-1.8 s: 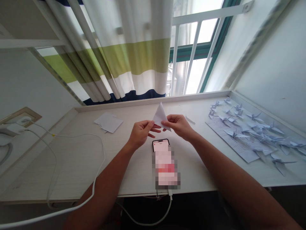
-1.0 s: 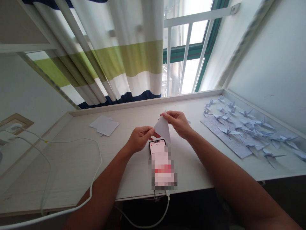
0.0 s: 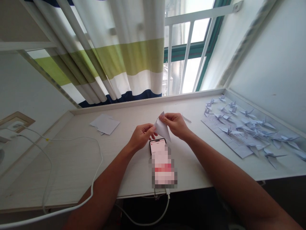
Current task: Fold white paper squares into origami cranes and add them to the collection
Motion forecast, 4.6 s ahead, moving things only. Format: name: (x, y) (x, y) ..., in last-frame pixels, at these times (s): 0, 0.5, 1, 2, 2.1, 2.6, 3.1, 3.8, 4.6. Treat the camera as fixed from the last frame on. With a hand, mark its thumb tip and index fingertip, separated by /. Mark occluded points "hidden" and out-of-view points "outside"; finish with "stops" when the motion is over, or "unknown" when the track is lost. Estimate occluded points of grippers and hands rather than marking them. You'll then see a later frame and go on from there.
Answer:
white origami paper square: (162, 127) (158, 124) (154, 121) (145, 116) (145, 115) (147, 115) (152, 114) (150, 119) (152, 116)
left hand: (156, 127)/(158, 132) (158, 125)/(158, 130) (154, 122)/(155, 125) (145, 116)/(147, 119) (145, 116)/(148, 119) (142, 116)/(151, 117) (148, 120)/(149, 121) (143, 116)/(143, 118) (147, 119)/(146, 115)
right hand: (160, 116)/(161, 123) (157, 117)/(159, 127) (155, 121)/(159, 131) (163, 112)/(159, 115) (157, 121)/(154, 113) (157, 121)/(154, 117) (159, 116)/(160, 115) (158, 118)/(157, 119) (160, 117)/(165, 115)

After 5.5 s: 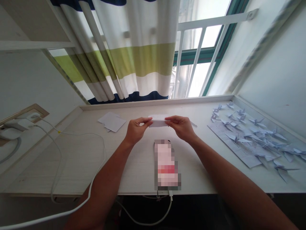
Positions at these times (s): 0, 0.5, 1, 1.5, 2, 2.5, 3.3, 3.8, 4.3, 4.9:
left hand: (153, 121)/(152, 118) (154, 122)/(155, 121) (157, 125)/(157, 120) (155, 122)/(154, 118) (154, 121)/(153, 119) (154, 121)/(153, 119) (154, 122)/(153, 121) (159, 124)/(157, 123) (157, 124)/(156, 123) (156, 122)/(153, 120)
right hand: (165, 122)/(164, 119) (164, 122)/(164, 119) (164, 125)/(161, 117) (166, 121)/(163, 115) (165, 121)/(163, 119) (166, 121)/(165, 117) (166, 120)/(164, 120) (161, 125)/(159, 124) (165, 122)/(164, 125) (166, 121)/(166, 124)

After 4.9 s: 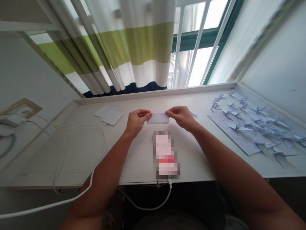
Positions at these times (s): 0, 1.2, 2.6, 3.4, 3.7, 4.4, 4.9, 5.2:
left hand: (154, 113)/(151, 111) (158, 114)/(152, 108) (154, 115)/(152, 108) (152, 113)/(152, 113) (156, 116)/(155, 117) (153, 114)/(153, 114) (153, 112)/(154, 108) (154, 113)/(153, 108)
right hand: (164, 111)/(165, 114) (162, 114)/(160, 107) (165, 113)/(164, 109) (164, 112)/(164, 113) (162, 116)/(159, 113) (165, 113)/(164, 115) (166, 110)/(163, 107) (165, 111)/(163, 107)

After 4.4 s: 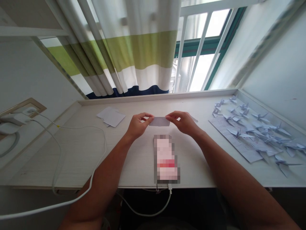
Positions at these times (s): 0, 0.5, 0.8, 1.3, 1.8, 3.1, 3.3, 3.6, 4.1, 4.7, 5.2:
white origami paper square: (160, 121) (162, 117) (161, 117) (160, 117) (158, 117) (161, 121) (162, 121) (160, 118) (158, 117) (157, 116) (156, 117)
left hand: (154, 117)/(154, 118) (154, 115)/(155, 112) (156, 116)/(155, 112) (158, 117)/(156, 113) (160, 118)/(158, 113) (161, 118)/(159, 120) (162, 121)/(160, 120) (158, 117)/(154, 112) (160, 118)/(158, 119) (159, 118)/(159, 118) (158, 118)/(155, 118)
right hand: (166, 117)/(165, 119) (168, 114)/(165, 111) (166, 115)/(164, 111) (164, 116)/(163, 112) (162, 118)/(160, 114) (161, 117)/(165, 117) (162, 116)/(165, 117) (163, 118)/(163, 116) (163, 117)/(163, 119) (162, 116)/(160, 120) (163, 118)/(160, 116)

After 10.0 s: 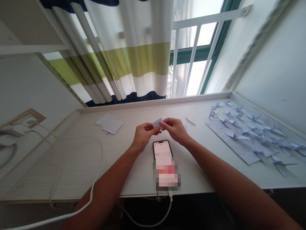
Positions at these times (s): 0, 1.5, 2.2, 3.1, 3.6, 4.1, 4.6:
white origami paper square: (157, 123) (158, 123) (160, 128) (160, 133) (159, 125) (161, 126) (161, 124)
left hand: (162, 127)/(159, 126) (160, 126)/(159, 127) (160, 130)/(159, 133) (161, 134)/(158, 137) (161, 127)/(159, 131) (164, 130)/(162, 133) (162, 126)/(162, 130)
right hand: (159, 122)/(160, 125) (160, 122)/(157, 127) (161, 126)/(157, 124) (161, 127)/(161, 130) (159, 128)/(158, 124) (159, 124)/(158, 121) (163, 119)/(158, 117)

